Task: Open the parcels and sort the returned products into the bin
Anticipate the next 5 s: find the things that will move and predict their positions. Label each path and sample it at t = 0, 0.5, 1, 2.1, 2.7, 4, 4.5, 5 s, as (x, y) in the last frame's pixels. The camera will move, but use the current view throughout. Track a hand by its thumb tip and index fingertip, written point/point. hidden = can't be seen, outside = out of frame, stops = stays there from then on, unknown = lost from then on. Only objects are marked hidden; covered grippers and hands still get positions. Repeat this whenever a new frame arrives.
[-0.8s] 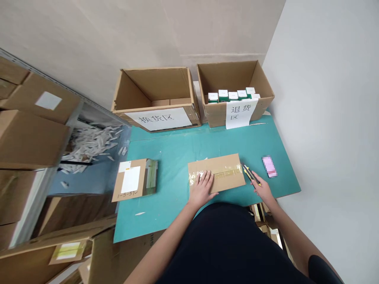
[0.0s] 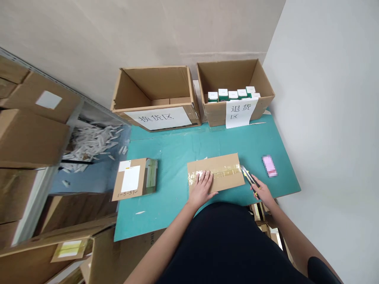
yellow and black utility knife: (249, 177) (250, 176) (252, 171) (249, 170) (251, 175) stops
left hand: (217, 192)/(213, 173) (217, 191)/(215, 174) (214, 177)/(210, 163) (213, 172)/(212, 160) (214, 172)/(212, 160) (219, 178)/(220, 174) (224, 192)/(221, 173) (223, 191)/(222, 173)
right hand: (250, 184)/(251, 174) (253, 182)/(252, 173) (254, 177)/(253, 169) (251, 175)/(250, 167) (253, 180)/(251, 171) stops

